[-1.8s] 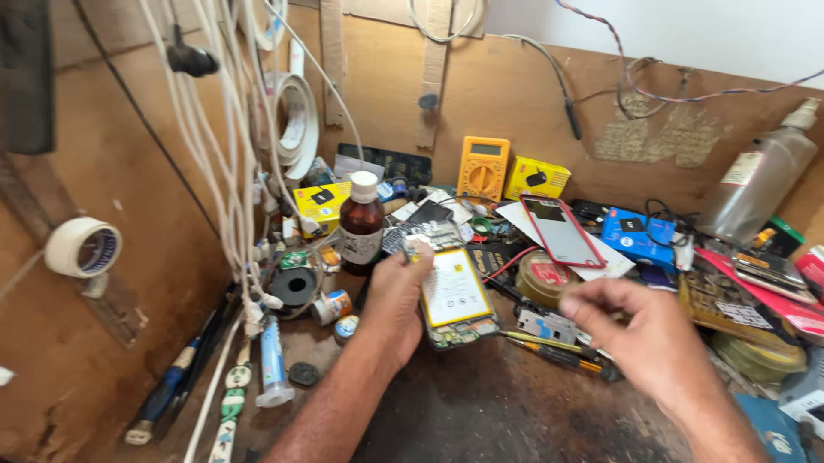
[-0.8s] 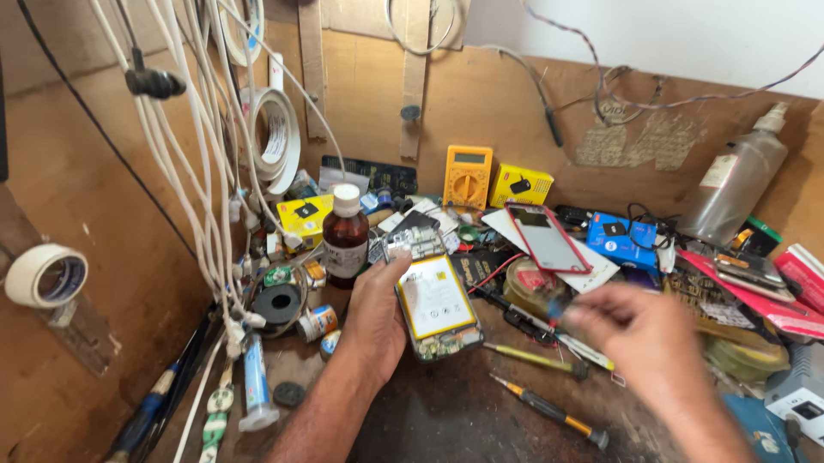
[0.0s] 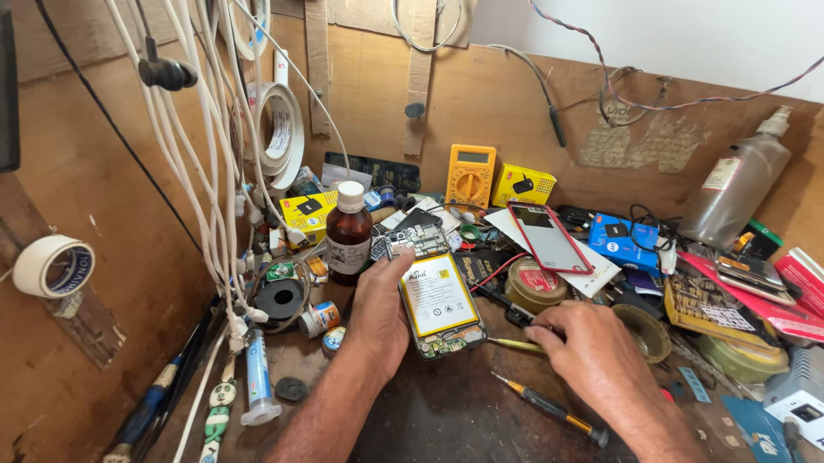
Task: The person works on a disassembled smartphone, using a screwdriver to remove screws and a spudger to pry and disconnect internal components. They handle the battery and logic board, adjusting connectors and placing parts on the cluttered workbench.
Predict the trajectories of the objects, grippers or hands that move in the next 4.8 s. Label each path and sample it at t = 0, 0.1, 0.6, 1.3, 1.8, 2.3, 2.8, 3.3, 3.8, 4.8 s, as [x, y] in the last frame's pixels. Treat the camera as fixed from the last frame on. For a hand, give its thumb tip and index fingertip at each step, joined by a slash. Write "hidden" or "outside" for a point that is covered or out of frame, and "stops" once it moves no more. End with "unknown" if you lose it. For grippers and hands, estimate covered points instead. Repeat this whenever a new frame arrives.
opened smartphone with yellow-edged battery: [436, 293] [436, 293] [443, 322] [445, 336] [451, 363] stops
small black phone speaker module: [519, 315] [519, 315] [519, 315] [575, 341] [533, 307] [514, 307] [510, 318] [513, 329] [509, 329] [503, 317]
left hand: [407, 249]/[421, 250] [407, 250]/[424, 249] [452, 285]/[449, 281] [447, 297]/[407, 256] [490, 305]/[480, 292] [491, 311]/[488, 292] [489, 313]/[493, 292] [493, 320]/[495, 308] [492, 324]/[492, 312] [481, 306]/[481, 292]
right hand: [530, 329]/[540, 325] [526, 330]/[540, 325] [538, 328]/[545, 319] [538, 319]/[544, 311] [531, 321]/[539, 312] [507, 340]/[512, 324] [511, 320]/[518, 308] [505, 315]/[507, 312] [507, 311]/[517, 313] [524, 315]/[525, 305]

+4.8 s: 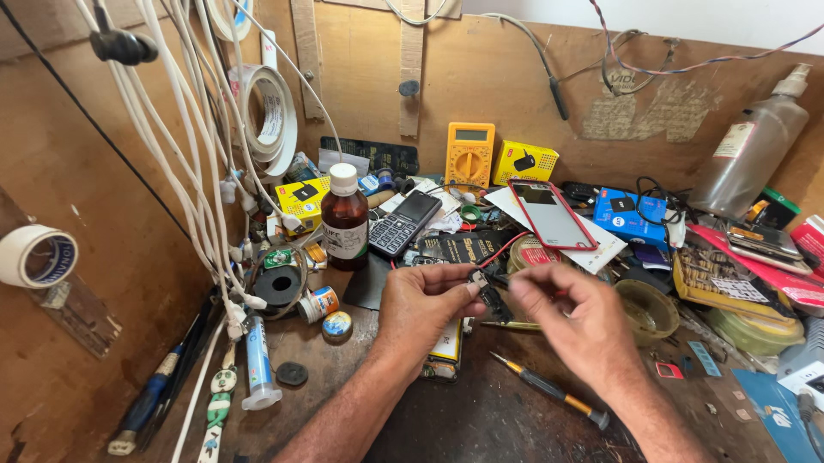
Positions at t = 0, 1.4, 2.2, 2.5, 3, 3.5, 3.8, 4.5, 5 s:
small black phone speaker module: [489, 295] [501, 282] [493, 278] [468, 268] [460, 269] [458, 268] [462, 275] [473, 291] [484, 298]
black tweezers: [183, 373] [183, 373] [183, 373] [183, 373] [162, 373] [134, 373] [306, 250] [493, 279] [509, 287]
left hand: [474, 286]/[474, 272] [490, 276]/[493, 257] [474, 266]/[475, 256] [453, 256]/[452, 251] [446, 258]/[447, 252] [443, 258]/[444, 252] [437, 263]/[436, 260] [462, 278]/[461, 266] [474, 287]/[473, 273]
right hand: [518, 293]/[520, 283] [511, 295]/[509, 283] [511, 275]/[512, 259] [260, 373]/[256, 354] [188, 406]/[165, 405] [142, 397]/[96, 388] [359, 203]/[368, 178] [514, 286]/[516, 267] [510, 290]/[513, 278]

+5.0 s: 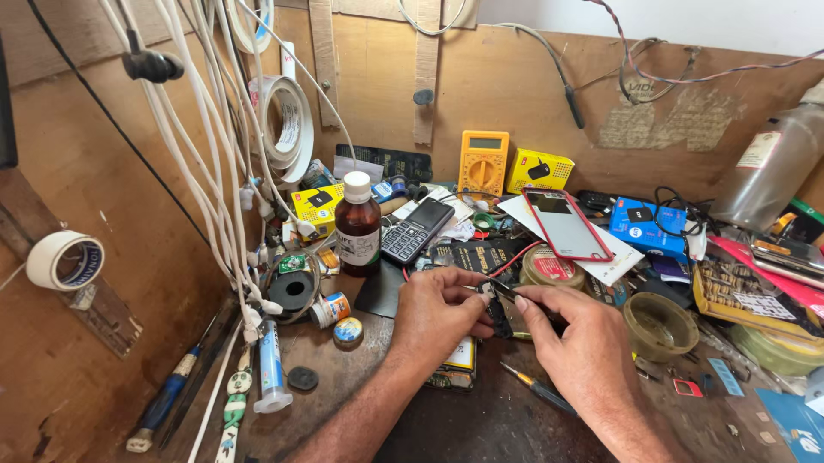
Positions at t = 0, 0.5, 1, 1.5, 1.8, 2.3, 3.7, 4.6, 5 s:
small black phone speaker module: [496, 310] [499, 310] [500, 310] [500, 309] [499, 309] [504, 314] [502, 308] [498, 304] [493, 293]
black tweezers: [521, 300] [523, 302] [519, 300] [516, 295] [515, 294] [538, 290] [532, 295] [541, 302] hidden
right hand: [522, 303]/[525, 290] [522, 306]/[524, 292] [517, 305]/[521, 294] [515, 306]/[517, 298] [515, 307]/[517, 299] [507, 294]/[517, 291] [533, 302]/[547, 292] [555, 321]/[563, 302] [508, 318]/[522, 290]

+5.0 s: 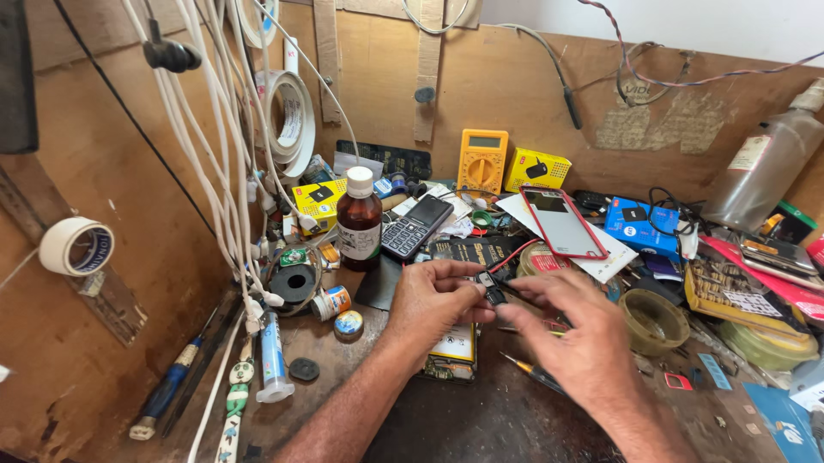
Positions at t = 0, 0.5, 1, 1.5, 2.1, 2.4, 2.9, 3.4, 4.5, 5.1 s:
opened smartphone with yellow-edged battery: [455, 342] [455, 342] [455, 342] [466, 321] [448, 302] [449, 265] [436, 238] [470, 261] [468, 338] [455, 342]
small black phone speaker module: [492, 289] [501, 304] [522, 296] [552, 305] [544, 289] [551, 278] [500, 322] [512, 264] [501, 272] [516, 271]
left hand: [478, 290]/[483, 272] [478, 275]/[487, 272] [465, 293]/[428, 274] [479, 325]/[427, 268] [449, 281]/[421, 263] [426, 246]/[417, 241] [423, 237]/[403, 234] [441, 256]/[436, 248] [476, 307]/[475, 291] [468, 300]/[466, 283]
right hand: [507, 313]/[521, 285] [501, 318]/[511, 278] [515, 308]/[531, 267] [524, 297]/[532, 276] [542, 289]/[541, 271] [560, 283]/[552, 270] [531, 321]/[520, 311] [534, 265]/[522, 260] [524, 280]/[523, 271] [538, 274]/[537, 267]

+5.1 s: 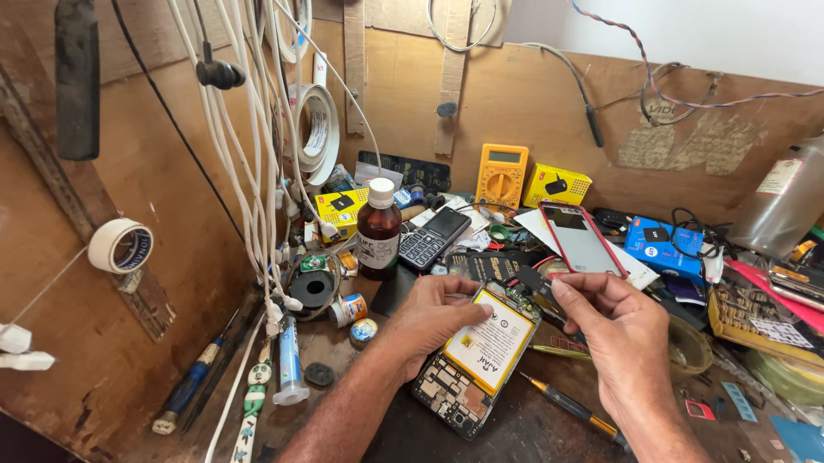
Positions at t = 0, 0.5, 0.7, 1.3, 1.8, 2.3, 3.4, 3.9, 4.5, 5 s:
opened smartphone with yellow-edged battery: [479, 355] [471, 355] [470, 355] [468, 360] [464, 361] [459, 356] [448, 337] [457, 368] stops
small black phone speaker module: [538, 286] [548, 316] [545, 320] [535, 327] [529, 321] [551, 332] [551, 332] [551, 332] hidden hidden
black tweezers: hidden hidden hidden hidden hidden hidden [624, 308] [542, 312] [533, 309] [500, 306]
left hand: [488, 312]/[486, 295] [480, 305]/[478, 294] [480, 307]/[479, 295] [488, 299]/[472, 294] [484, 297]/[473, 292] [468, 295]/[462, 280] [450, 274]/[443, 266] [477, 312]/[464, 291] [466, 299]/[463, 296] [462, 294]/[458, 293]
right hand: [560, 290]/[559, 283] [560, 307]/[563, 306] [558, 307]/[567, 302] [528, 299]/[527, 299] [530, 297]/[524, 300] [577, 333]/[586, 323] [630, 331]/[641, 320] [576, 330]/[580, 318] [528, 319]/[540, 311] [487, 326]/[498, 321]

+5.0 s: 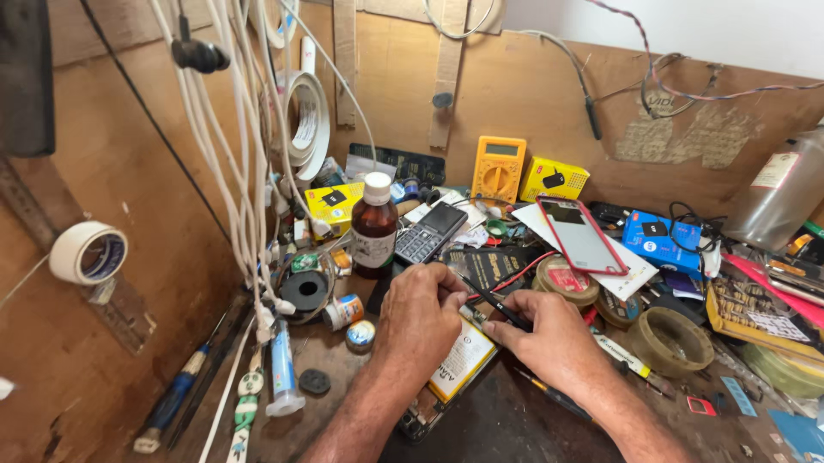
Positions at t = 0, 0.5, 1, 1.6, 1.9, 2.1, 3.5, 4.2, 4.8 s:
opened smartphone with yellow-edged battery: [456, 365] [454, 367] [451, 368] [452, 370] [451, 370] [452, 368] [439, 370] stops
black tweezers: [500, 306] [490, 298] [504, 302] [509, 307] [509, 309] [518, 302] [542, 272] [569, 276] [579, 294]
left hand: [460, 295]/[456, 293] [471, 308]/[473, 301] [481, 324]/[471, 309] [485, 322]/[468, 308] [482, 324]/[466, 314] [482, 317]/[464, 313] [478, 330]/[469, 321] [478, 329]/[472, 321] [477, 330]/[464, 319]
right hand: [486, 327]/[497, 321] [486, 319]/[487, 325] [493, 319]/[490, 324] [492, 323]/[490, 323] [493, 324]/[489, 326] [502, 311]/[499, 318] [542, 290]/[532, 301] [567, 278]/[565, 277] [616, 277]/[575, 277]

